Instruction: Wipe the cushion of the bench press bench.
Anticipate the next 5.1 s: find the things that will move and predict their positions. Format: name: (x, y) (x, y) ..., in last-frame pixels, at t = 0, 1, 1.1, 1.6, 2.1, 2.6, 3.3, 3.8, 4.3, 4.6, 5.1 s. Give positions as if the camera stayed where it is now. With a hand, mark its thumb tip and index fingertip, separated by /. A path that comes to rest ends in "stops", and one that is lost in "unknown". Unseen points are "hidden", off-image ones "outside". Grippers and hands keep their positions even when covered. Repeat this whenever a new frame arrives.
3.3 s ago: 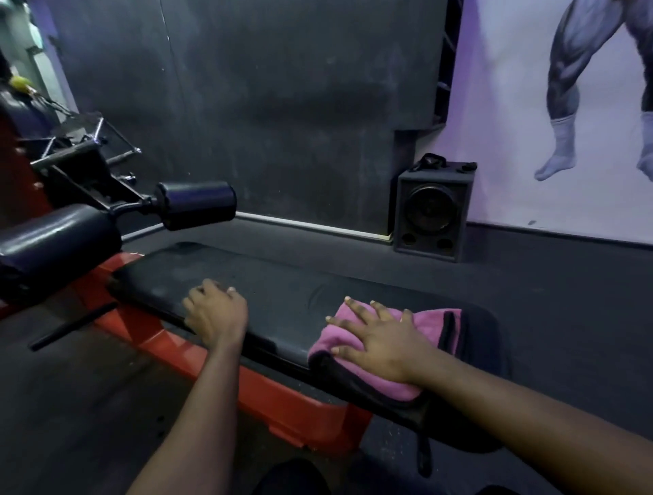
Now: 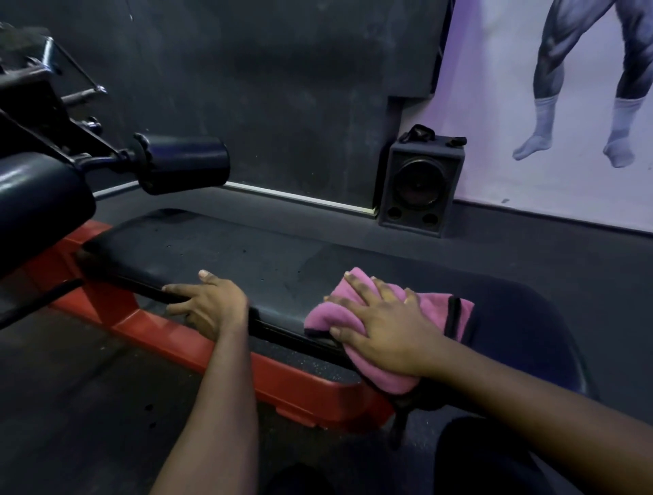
pink cloth with black trim: (388, 332) (347, 262) (354, 267) (335, 256) (314, 249) (308, 268) (275, 276) (265, 281) (286, 284) (283, 273) (278, 241)
left hand: (200, 275)/(167, 291) (200, 270)/(161, 286) (200, 269)/(162, 285) (172, 268)/(147, 288) (145, 265)/(125, 283) (145, 265)/(124, 283) (147, 263)/(130, 277) (147, 270)/(135, 278) (144, 274)/(137, 281) (138, 274)/(132, 286) (131, 260)/(110, 276)
right hand: (335, 325)/(330, 291) (303, 254)/(308, 238) (313, 264)/(313, 244) (295, 248)/(298, 234) (272, 243)/(274, 229) (273, 272)/(260, 254) (220, 278)/(219, 258) (210, 286)/(205, 263) (235, 288)/(229, 267) (241, 279)/(235, 260) (238, 238)/(242, 226)

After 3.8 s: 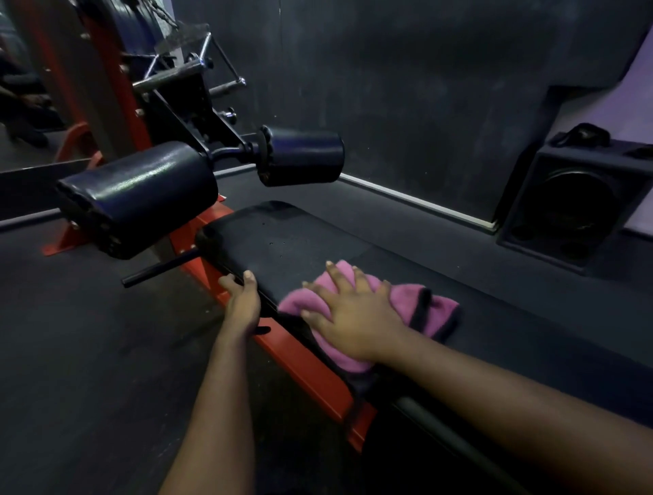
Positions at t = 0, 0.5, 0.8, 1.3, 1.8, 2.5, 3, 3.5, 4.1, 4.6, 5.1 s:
pink cloth with black trim: (362, 314) (386, 326) (385, 309) (382, 261) (364, 249) (348, 248) (334, 241) (311, 252) (282, 249) (264, 241) (255, 236)
left hand: (248, 270)/(238, 273) (245, 273)/(238, 276) (240, 272)/(234, 280) (237, 257)/(218, 267) (236, 257)/(217, 265) (237, 256)/(218, 264) (236, 256)/(219, 263) (217, 256)/(221, 262) (170, 215)/(188, 233) (124, 176)/(108, 161) (125, 182)/(109, 165)
right hand: (303, 308)/(303, 277) (328, 319)/(325, 288) (337, 309)/(333, 279) (341, 251)/(346, 235) (322, 239)/(326, 225) (309, 240)/(310, 225) (291, 231)/(298, 218) (263, 247)/(268, 232) (234, 245)/(239, 229) (217, 238)/(222, 225) (209, 233)/(218, 218)

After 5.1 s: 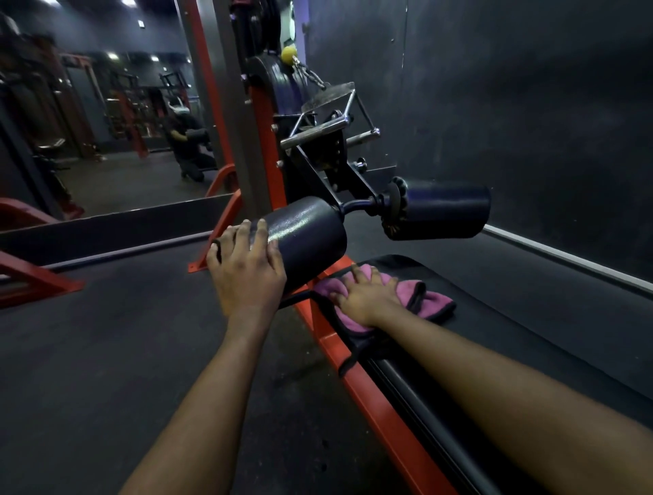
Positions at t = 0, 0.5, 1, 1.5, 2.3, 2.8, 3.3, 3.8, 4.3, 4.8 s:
pink cloth with black trim: (380, 300) (376, 296) (379, 279) (392, 273) (413, 272) (486, 317) (400, 275) (375, 330) (377, 339) (391, 355)
right hand: (332, 292)/(341, 274) (326, 294)/(332, 273) (337, 281)/(336, 264) (348, 271)/(357, 257) (396, 263)/(400, 255) (457, 304)/(457, 287) (373, 270)/(370, 255) (338, 354)/(328, 328) (343, 351)/(333, 321) (356, 374)/(338, 344)

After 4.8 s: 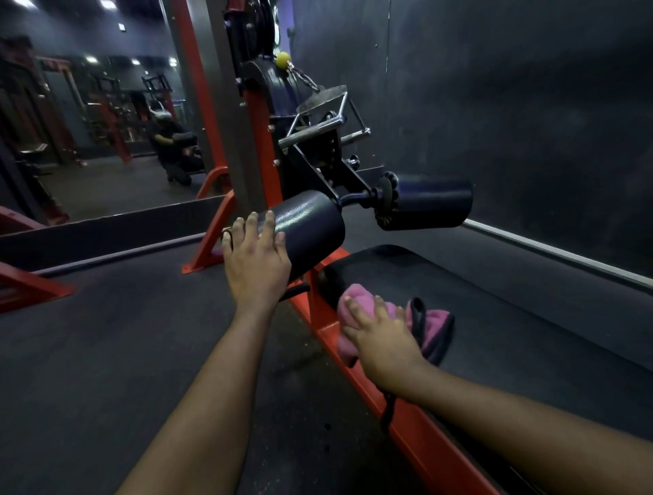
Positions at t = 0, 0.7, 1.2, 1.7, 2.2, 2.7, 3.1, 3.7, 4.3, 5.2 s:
pink cloth with black trim: (390, 329) (427, 361) (441, 373) (422, 358) (463, 396) (529, 459) outside outside outside hidden
left hand: (277, 234)/(265, 215) (280, 233)/(267, 213) (334, 298)/(335, 298) (349, 311)/(332, 294) (352, 309)/(345, 302) (374, 323)/(364, 315) unknown
right hand: (360, 346)/(342, 321) (387, 380)/(365, 341) (399, 394)/(374, 358) (382, 385)/(360, 352) (413, 414)/(384, 375) (464, 461)/(428, 410) unknown

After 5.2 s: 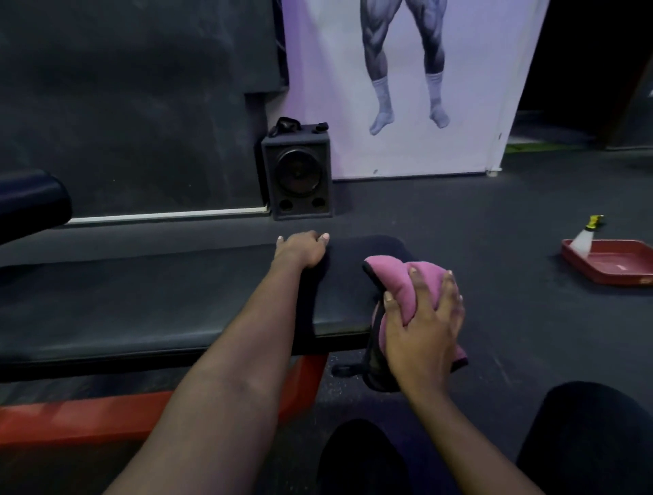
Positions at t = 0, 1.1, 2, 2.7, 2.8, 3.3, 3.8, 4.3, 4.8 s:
pink cloth with black trim: (410, 306) (422, 276) (365, 233) (328, 235) (341, 240) (352, 258) (342, 279) (305, 236) (222, 243)
left hand: (323, 234)/(315, 237) (326, 236)/(317, 238) (276, 236)/(277, 250) (197, 268)/(192, 280) (193, 271)/(186, 283) (195, 274)/(187, 288) (152, 293)/(147, 304) (163, 293)/(150, 308) (156, 285)/(139, 300)
right hand: (391, 294)/(416, 266) (414, 257)/(412, 269) (348, 227)/(357, 227) (313, 231)/(314, 228) (316, 237)/(310, 231) (326, 273)/(314, 245) (305, 300)/(296, 271) (279, 237)/(299, 230) (203, 246)/(221, 243)

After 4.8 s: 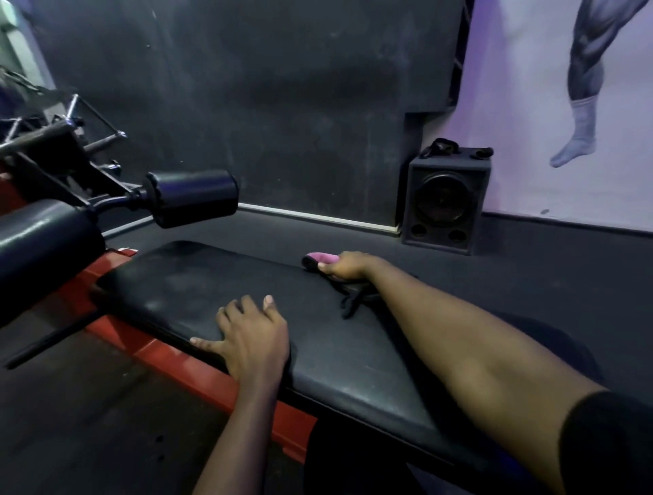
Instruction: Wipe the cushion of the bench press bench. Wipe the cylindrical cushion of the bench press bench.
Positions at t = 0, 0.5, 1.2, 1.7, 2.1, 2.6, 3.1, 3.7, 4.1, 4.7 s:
pink cloth with black trim: (339, 269) (345, 269) (275, 261) (247, 254) (246, 254) (215, 245) (197, 240) (242, 252) (281, 261) (260, 199)
left hand: (267, 302)/(252, 308) (221, 292)/(199, 299) (180, 285)/(153, 299) (148, 280)/(119, 291) (146, 281)/(119, 289) (145, 279)/(121, 287) (144, 281)/(118, 288) (141, 282)/(115, 290) (140, 279)/(118, 289) (166, 218)/(184, 202)
right hand: (320, 269)/(339, 268) (323, 264)/(328, 267) (255, 252)/(265, 254) (230, 245)/(247, 248) (231, 250)/(239, 254) (206, 247)/(207, 247) (185, 238)/(195, 243) (230, 255)/(235, 256) (270, 260)/(272, 255) (247, 173)/(249, 172)

